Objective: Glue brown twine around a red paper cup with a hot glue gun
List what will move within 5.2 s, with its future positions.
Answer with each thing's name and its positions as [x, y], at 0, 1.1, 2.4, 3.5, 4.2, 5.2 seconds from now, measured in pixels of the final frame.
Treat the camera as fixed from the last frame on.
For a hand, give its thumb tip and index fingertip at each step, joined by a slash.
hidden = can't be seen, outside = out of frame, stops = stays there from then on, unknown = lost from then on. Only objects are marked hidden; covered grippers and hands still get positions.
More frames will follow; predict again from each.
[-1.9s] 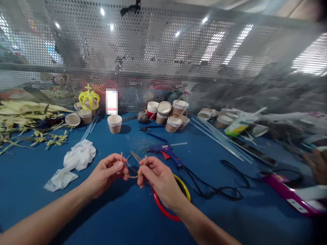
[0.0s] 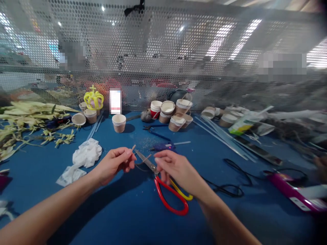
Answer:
short piece of brown twine: [134, 162] [128, 139] [127, 144] stops
blue hot glue gun: [167, 147] [179, 137] [172, 157] [171, 160] [172, 160] [175, 159]
left hand: [134, 150]/[135, 161] [131, 142]/[134, 143] [133, 145]/[135, 146] stops
right hand: [155, 160]/[155, 160] [171, 145]/[171, 148] [162, 154]/[159, 159] [161, 159]/[159, 163] [162, 159]/[161, 163] [162, 159]/[163, 164]

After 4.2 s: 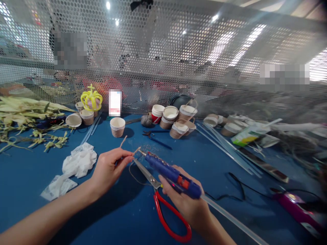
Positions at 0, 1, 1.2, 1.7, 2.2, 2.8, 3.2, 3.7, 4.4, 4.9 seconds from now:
short piece of brown twine: [124, 154] [124, 154] [124, 154] [124, 154] [124, 154] [126, 154] [131, 156] [131, 158] [128, 172] [126, 173]
blue hot glue gun: [175, 178] [179, 178] [176, 178] [180, 178] [178, 179] [183, 174] [184, 173] [185, 169] stops
left hand: [131, 157]/[133, 158] [131, 157]/[133, 159] [131, 157]/[133, 159] [131, 157]/[133, 159] [131, 157]/[133, 160] [132, 157]/[134, 161] [133, 156]/[135, 161] [132, 154]/[134, 160] [134, 154]/[134, 163] [134, 156]/[133, 164]
right hand: [163, 175]/[162, 180] [163, 176]/[164, 181] [163, 176]/[164, 182] [163, 177]/[165, 182] [163, 178]/[166, 182] [164, 174]/[168, 189] [165, 174]/[168, 193] [168, 172]/[165, 181] stops

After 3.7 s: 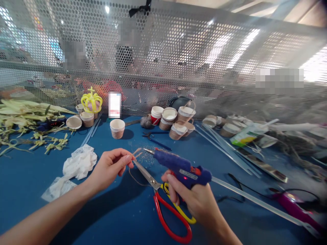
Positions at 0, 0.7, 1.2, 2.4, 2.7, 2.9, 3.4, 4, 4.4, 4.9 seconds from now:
short piece of brown twine: [131, 159] [128, 172] [126, 173] [141, 176] [141, 174] [140, 179] [139, 183] [126, 163] [128, 165] [129, 167]
blue hot glue gun: [184, 169] [186, 172] [186, 170] [180, 161] [182, 161] [181, 161] [176, 165] [186, 178] stops
left hand: [132, 155]/[133, 161] [133, 155]/[133, 163] [134, 157]/[132, 165] [140, 163]/[141, 164] [139, 167]/[143, 168] [141, 169]/[141, 173] [146, 177]/[142, 184] [133, 154]/[130, 163] [136, 157]/[131, 168] [136, 158]/[132, 169]
right hand: [167, 173]/[164, 181] [169, 176]/[163, 178] [168, 174]/[163, 180] [161, 165]/[161, 167] [161, 166]/[161, 165] [159, 166]/[160, 166] [156, 168]/[156, 169] [163, 179]/[160, 178] [163, 179]/[162, 182] [163, 180]/[163, 183]

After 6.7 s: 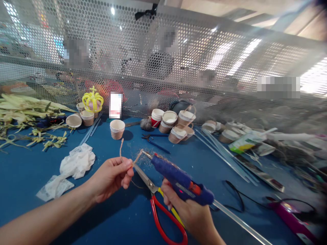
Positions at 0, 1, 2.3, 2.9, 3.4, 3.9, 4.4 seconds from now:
short piece of brown twine: [127, 168] [127, 168] [118, 154] [116, 154] [117, 156] [118, 153] [123, 133]
blue hot glue gun: [183, 182] [184, 183] [180, 165] [170, 161] [178, 148] [173, 164] [162, 161]
left hand: [135, 160]/[130, 172] [135, 161]/[130, 170] [126, 149]/[122, 158] [124, 148]/[120, 155] [126, 151]/[121, 158] [125, 151]/[119, 156] [121, 135]/[118, 137]
right hand: [163, 183]/[162, 185] [163, 183]/[163, 187] [171, 172]/[169, 175] [166, 168]/[172, 174] [171, 157]/[173, 165] [172, 165]/[180, 172] [130, 126]/[128, 126]

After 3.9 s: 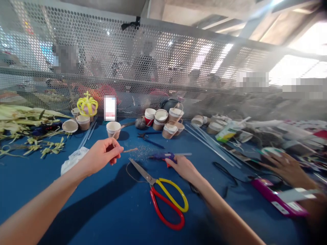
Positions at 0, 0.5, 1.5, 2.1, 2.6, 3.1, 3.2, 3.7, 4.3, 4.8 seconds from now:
short piece of brown twine: [118, 150] [120, 132] [115, 112] [114, 115] [115, 116] [115, 118] [115, 118] [115, 118] [117, 118] [123, 119]
blue hot glue gun: [168, 157] [157, 154] stops
left hand: [124, 147]/[118, 153] [119, 134]/[116, 136] [113, 116]/[110, 117] [113, 119]/[110, 121] [113, 121]/[110, 122] [112, 121]/[110, 122] [112, 121]/[110, 123] [112, 122]/[109, 123] [118, 135]/[113, 124] [120, 147]/[117, 127]
right hand: [167, 158]/[175, 164] [126, 125]/[125, 126] [119, 116]/[119, 117] [117, 119]/[118, 117] [117, 120]/[118, 118] [118, 122]/[118, 119] [118, 122]/[118, 119] [117, 122]/[118, 119] [118, 122]/[118, 119] [126, 128]/[129, 130]

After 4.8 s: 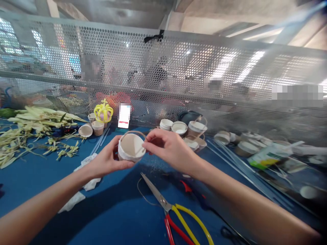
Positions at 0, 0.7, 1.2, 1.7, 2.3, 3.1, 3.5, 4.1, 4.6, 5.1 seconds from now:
short piece of brown twine: [139, 133] [190, 221] [192, 220] [192, 220] [190, 216] [179, 200] [181, 190] [182, 190] [180, 188] [180, 183]
twine-wrapped paper cup with white rim: [131, 148] [163, 237] [159, 227] [158, 226] [157, 223] [154, 214] [148, 190] [146, 188] [146, 185] [145, 183]
left hand: [133, 163]/[131, 139] outside/[160, 207] outside/[159, 202] outside/[160, 197] outside/[160, 200] [137, 227]/[158, 189] [142, 213]/[145, 164] [140, 210]/[144, 164] [141, 206]/[143, 162] [141, 201]/[142, 161]
right hand: [143, 143]/[146, 146] [167, 193]/[164, 192] [158, 195]/[157, 190] [160, 193]/[158, 193] [159, 193]/[157, 194] [168, 186]/[159, 173] [180, 206]/[171, 201] [166, 204]/[165, 201] [168, 204]/[166, 193] [171, 189]/[175, 198]

